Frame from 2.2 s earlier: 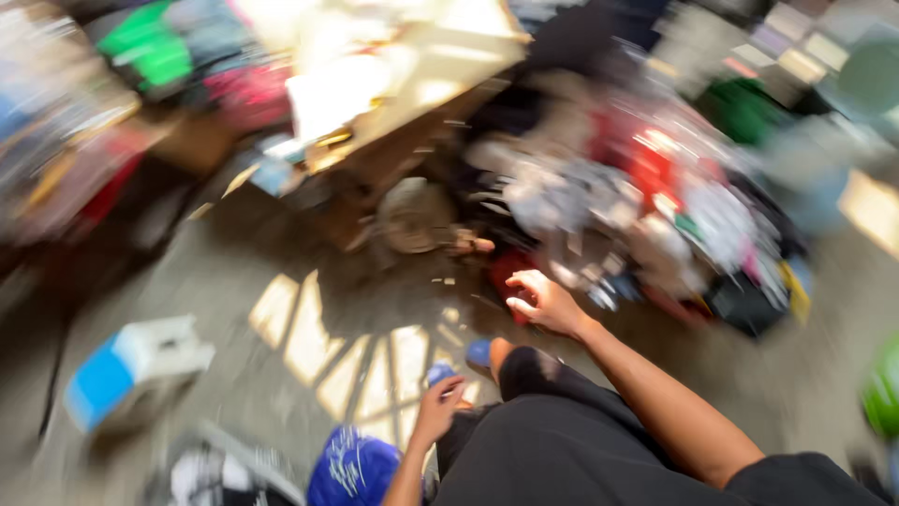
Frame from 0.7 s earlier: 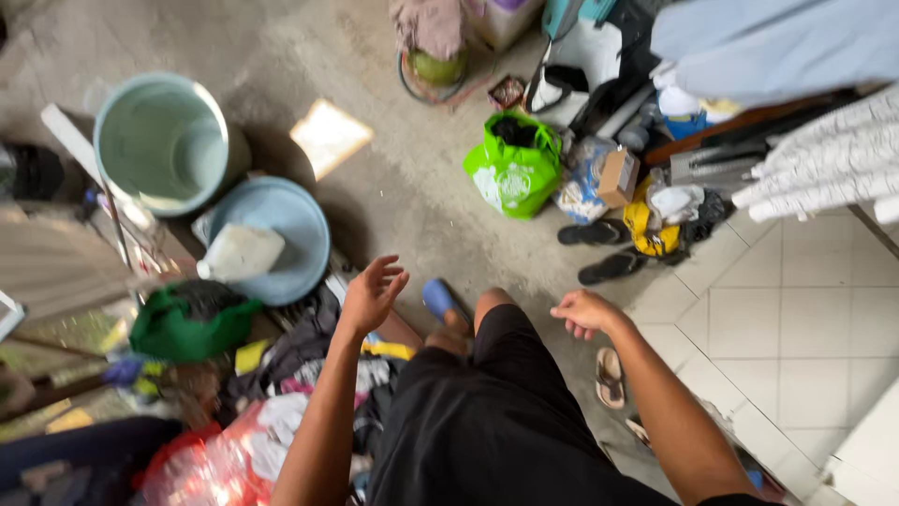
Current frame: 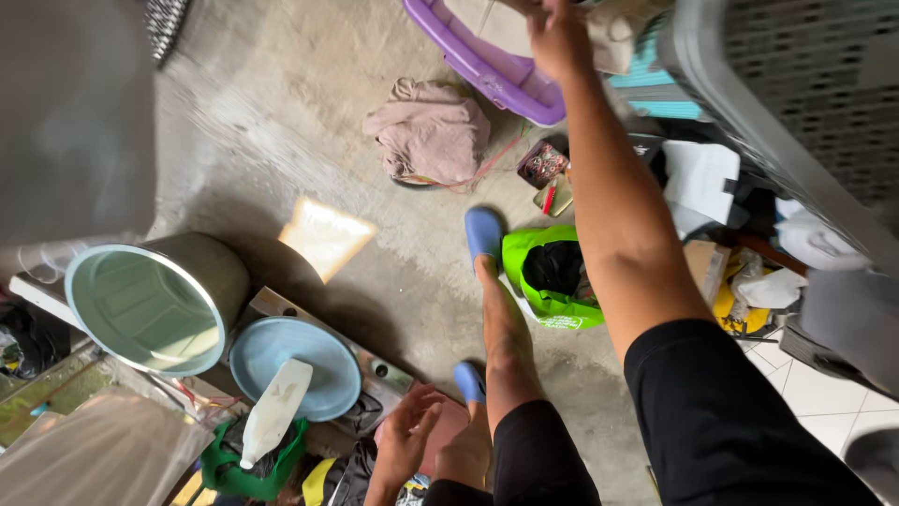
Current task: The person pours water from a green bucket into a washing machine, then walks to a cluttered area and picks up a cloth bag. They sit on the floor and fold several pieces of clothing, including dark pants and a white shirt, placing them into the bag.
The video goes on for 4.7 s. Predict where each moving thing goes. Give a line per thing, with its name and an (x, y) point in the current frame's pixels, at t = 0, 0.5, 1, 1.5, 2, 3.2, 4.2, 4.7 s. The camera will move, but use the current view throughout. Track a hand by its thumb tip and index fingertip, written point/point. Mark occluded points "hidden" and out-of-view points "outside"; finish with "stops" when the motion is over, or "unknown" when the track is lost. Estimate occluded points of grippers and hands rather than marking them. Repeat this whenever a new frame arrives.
tan cloth bag with pink lettering: (531, 7) (532, 9) (456, 293) outside outside outside outside outside
left hand: (438, 409)/(432, 389) (415, 372)/(413, 358) (439, 324)/(435, 251) outside outside outside/(139, 428) outside outside
right hand: outside outside/(507, 9) (484, 353)/(461, 336) outside outside outside outside outside

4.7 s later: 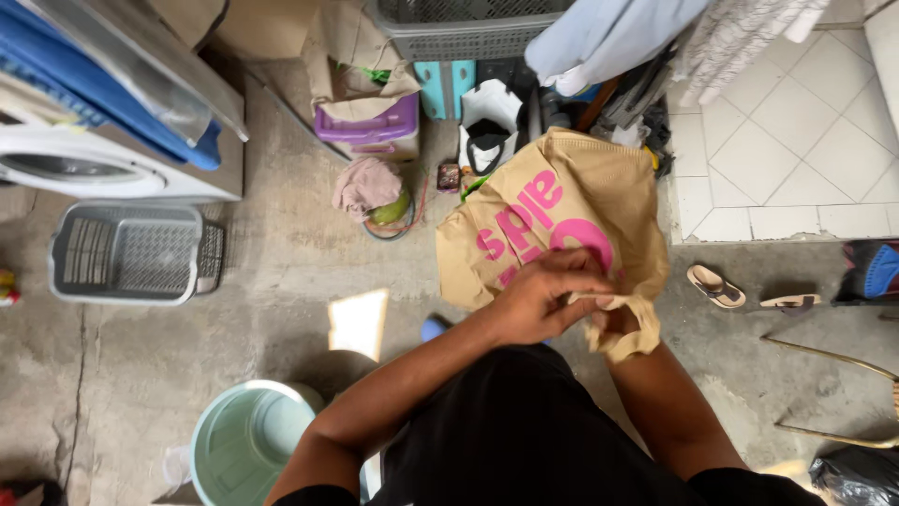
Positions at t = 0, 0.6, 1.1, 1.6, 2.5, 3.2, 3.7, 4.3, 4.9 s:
tan cloth bag with pink lettering: (556, 225) (690, 252) (671, 272) (788, 372) outside outside outside outside outside
left hand: (602, 307)/(617, 295) (644, 180)/(671, 176) (733, 162)/(758, 142) (704, 289)/(719, 241) outside outside outside outside outside
right hand: (561, 234)/(561, 223) (673, 233)/(670, 199) (796, 288)/(796, 271) outside/(884, 380) outside outside outside outside outside

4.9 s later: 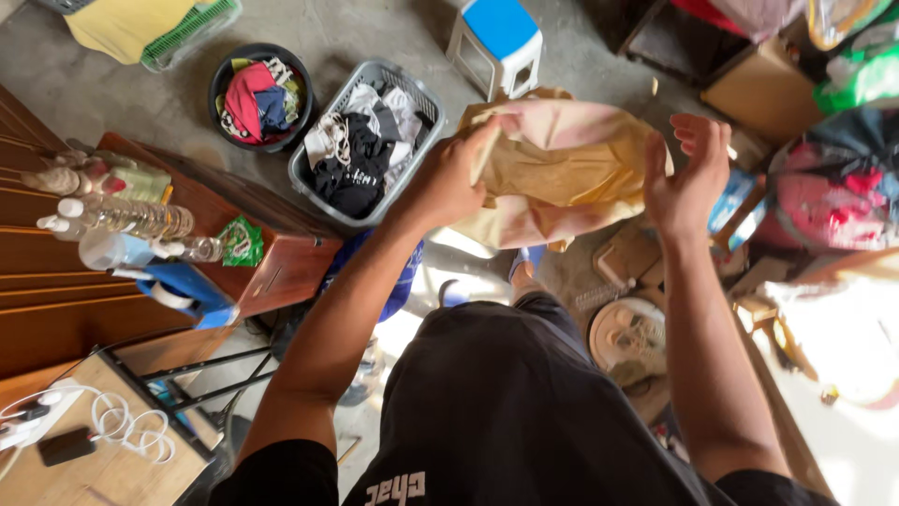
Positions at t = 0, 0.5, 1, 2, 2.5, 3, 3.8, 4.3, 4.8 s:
tan cloth bag with pink lettering: (559, 169) (508, 94) (444, 137) (373, 91) hidden hidden hidden hidden hidden
left hand: (480, 185)/(496, 115) (476, 87)/(458, 20) (372, 164)/(361, 136) (506, 194)/(483, 204) (541, 374)/(544, 370) outside outside outside outside
right hand: (654, 145)/(658, 143) (493, 106)/(497, 105) (498, 90)/(497, 89) (501, 78)/(496, 77) (388, 286)/(379, 274) outside outside outside outside

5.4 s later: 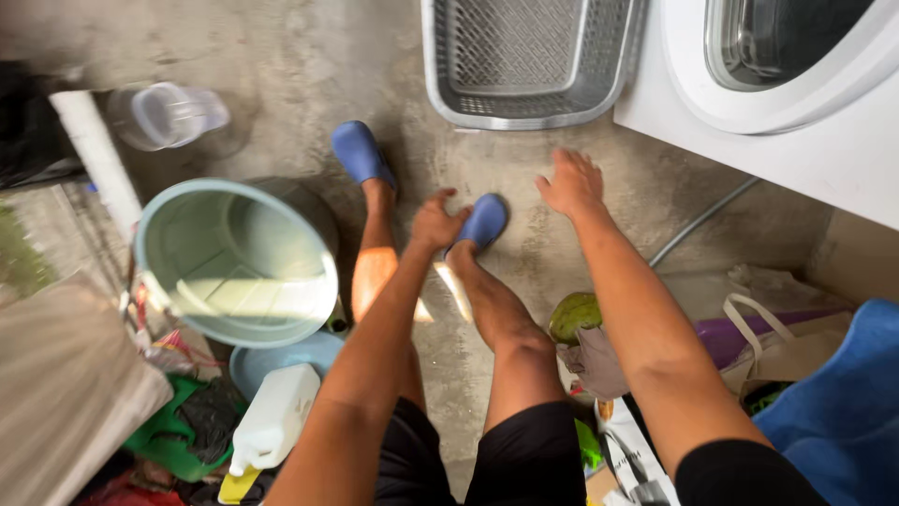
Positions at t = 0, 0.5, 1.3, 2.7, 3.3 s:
gray plastic laundry basket: (527, 53) (532, 102) (562, 29) stops
left hand: (486, 196)/(460, 172) (500, 31)/outside (106, 40)/(60, 20) unknown
right hand: (522, 168)/(545, 135) (517, 158)/(529, 136) (467, 141)/(519, 90) unknown

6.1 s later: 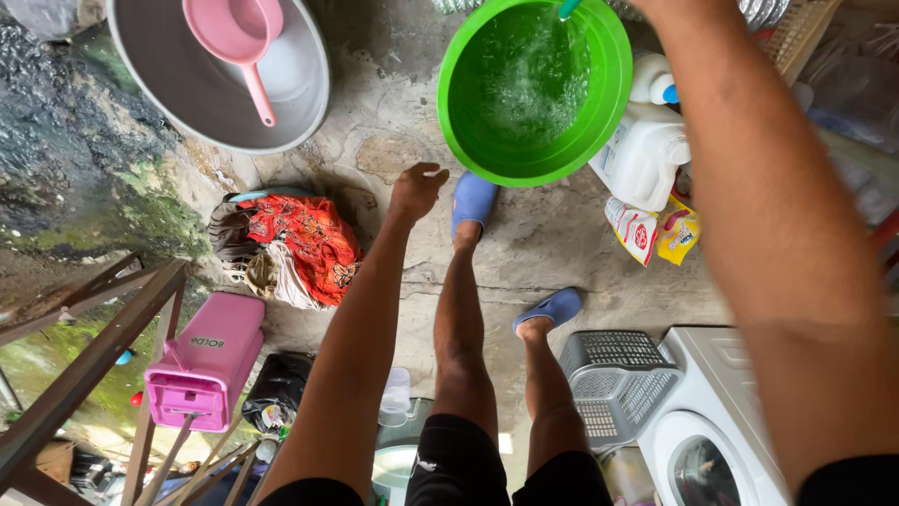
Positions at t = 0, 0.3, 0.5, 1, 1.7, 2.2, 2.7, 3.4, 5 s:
green plastic bucket: (534, 87) (536, 89) (536, 97) (536, 191) (758, 478) outside outside outside outside
left hand: (456, 164)/(443, 156) (475, 101)/(445, 90) (476, 78)/(449, 89) (488, 169)/(443, 178) (723, 457)/(704, 421) outside outside outside outside

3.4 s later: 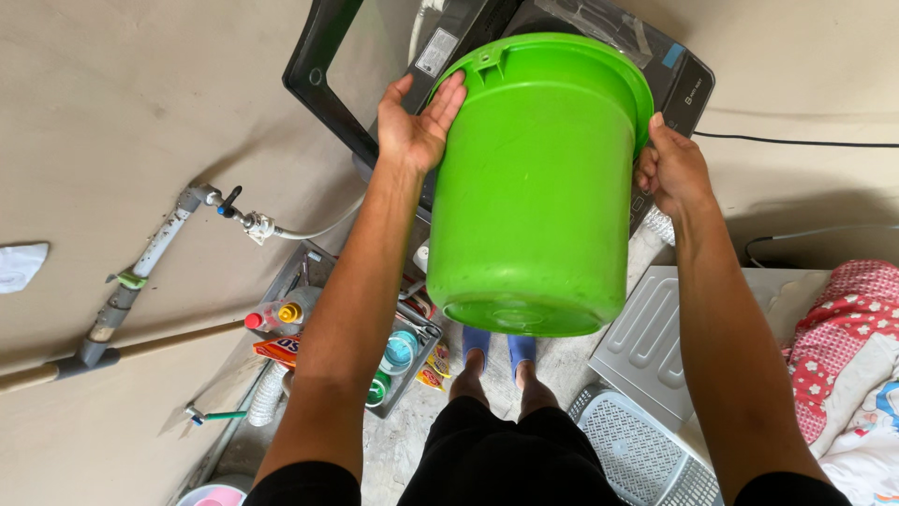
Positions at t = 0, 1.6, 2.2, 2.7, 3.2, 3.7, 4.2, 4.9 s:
green plastic bucket: (537, 186) (412, 356) (432, 365) (383, 449) outside (285, 460) (292, 425) (309, 432)
dark glass washing machine lid: (358, 77) hidden (554, 155) stops
left hand: (406, 76)/(448, 83) (333, 483)/(351, 448) (358, 490)/(373, 447) outside outside (300, 493)/(302, 494) (310, 451)/(321, 446) outside

